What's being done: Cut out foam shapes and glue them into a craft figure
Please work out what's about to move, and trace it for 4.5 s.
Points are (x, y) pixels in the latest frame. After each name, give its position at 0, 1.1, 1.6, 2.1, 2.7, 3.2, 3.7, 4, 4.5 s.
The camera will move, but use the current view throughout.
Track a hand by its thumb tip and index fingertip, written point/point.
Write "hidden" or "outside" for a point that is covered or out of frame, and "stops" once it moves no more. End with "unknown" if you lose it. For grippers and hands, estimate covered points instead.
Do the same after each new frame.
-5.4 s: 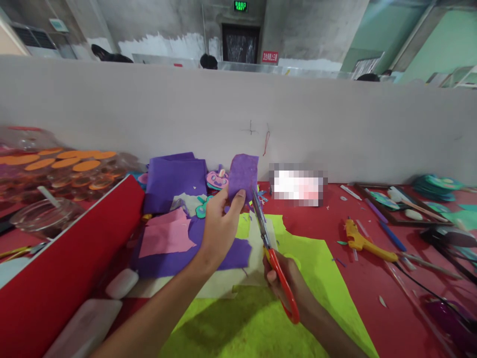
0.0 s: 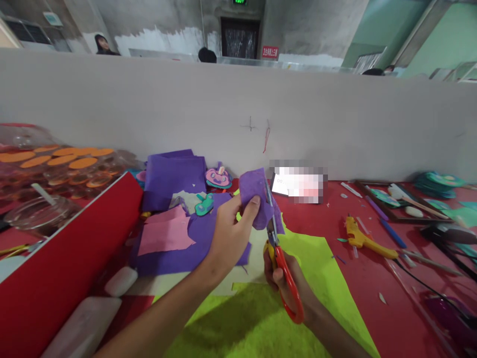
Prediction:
left hand: (259, 198)/(253, 216) (249, 192)/(248, 203) (256, 198)/(252, 211) (257, 200)/(253, 212) (260, 201)/(256, 216) (264, 201)/(262, 215) (265, 204)/(261, 217) (263, 204)/(259, 219) (260, 203)/(256, 217)
right hand: (280, 271)/(270, 274) (268, 273)/(264, 273) (275, 271)/(257, 258) (276, 272)/(261, 268) (280, 271)/(263, 270) (282, 269)/(262, 266) (282, 268)/(262, 263) (283, 267)/(265, 264) (282, 270)/(261, 268)

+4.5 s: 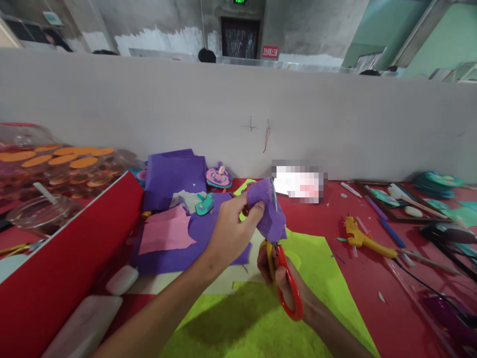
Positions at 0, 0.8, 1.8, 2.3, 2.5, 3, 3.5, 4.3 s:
right hand: (282, 268)/(261, 267) (280, 267)/(266, 268) (284, 267)/(263, 263) (280, 268)/(265, 266) (280, 268)/(267, 267) (278, 264)/(267, 266) (276, 264)/(267, 264) (272, 261)/(268, 264)

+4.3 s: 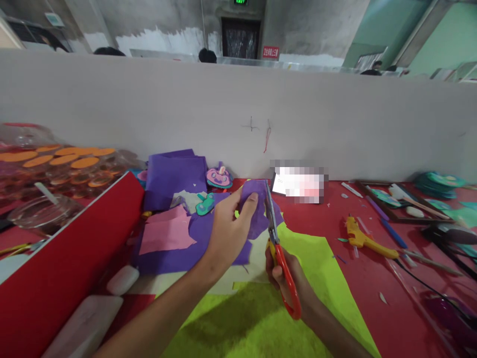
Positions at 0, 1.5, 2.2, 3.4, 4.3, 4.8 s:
right hand: (273, 261)/(269, 264) (283, 264)/(260, 259) (283, 263)/(265, 260) (277, 263)/(264, 266) (281, 265)/(269, 267) (284, 264)/(261, 265)

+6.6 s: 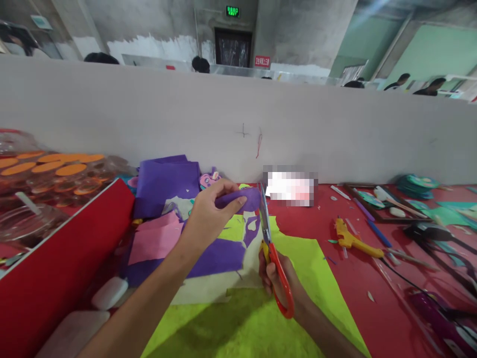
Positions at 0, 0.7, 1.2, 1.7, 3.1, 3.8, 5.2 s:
small purple foam shape: (241, 197) (243, 192) (239, 200) (233, 202) (237, 199) (238, 199) (238, 187)
left hand: (244, 198)/(239, 198) (247, 197)/(237, 194) (254, 202)/(251, 207) (249, 200)/(244, 219) (251, 205)/(250, 213) (251, 204)/(249, 211) (244, 200)/(240, 211)
right hand: (272, 263)/(264, 270) (273, 260)/(263, 269) (271, 270)/(260, 276) (269, 273)/(261, 277) (273, 271)/(257, 272) (272, 269)/(261, 272) (270, 274)/(252, 274)

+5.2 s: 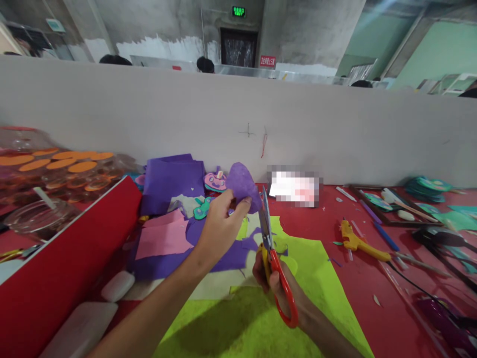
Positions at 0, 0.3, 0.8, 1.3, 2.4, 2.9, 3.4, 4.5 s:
red and yellow handled scissors: (271, 257) (272, 257) (272, 257) (271, 256) (272, 254) (286, 243) (286, 245) (279, 247)
small purple foam shape: (243, 186) (244, 187) (244, 187) (243, 184) (242, 183) (227, 183) (222, 205) (222, 205)
purple foam offcut: (252, 241) (252, 241) (252, 241) (252, 241) (252, 241) (252, 241) (252, 241) (257, 225)
left hand: (249, 199)/(245, 209) (249, 200)/(245, 211) (249, 200)/(245, 210) (249, 197)/(244, 208) (246, 196)/(242, 207) (230, 187)/(224, 196) (247, 245)/(249, 246) (245, 225)/(247, 224)
right hand: (275, 273)/(256, 273) (276, 273)/(258, 272) (276, 272)/(262, 274) (273, 271)/(263, 275) (268, 267)/(265, 274) (285, 250)/(273, 262) (284, 257)/(273, 264) (272, 256)/(270, 265)

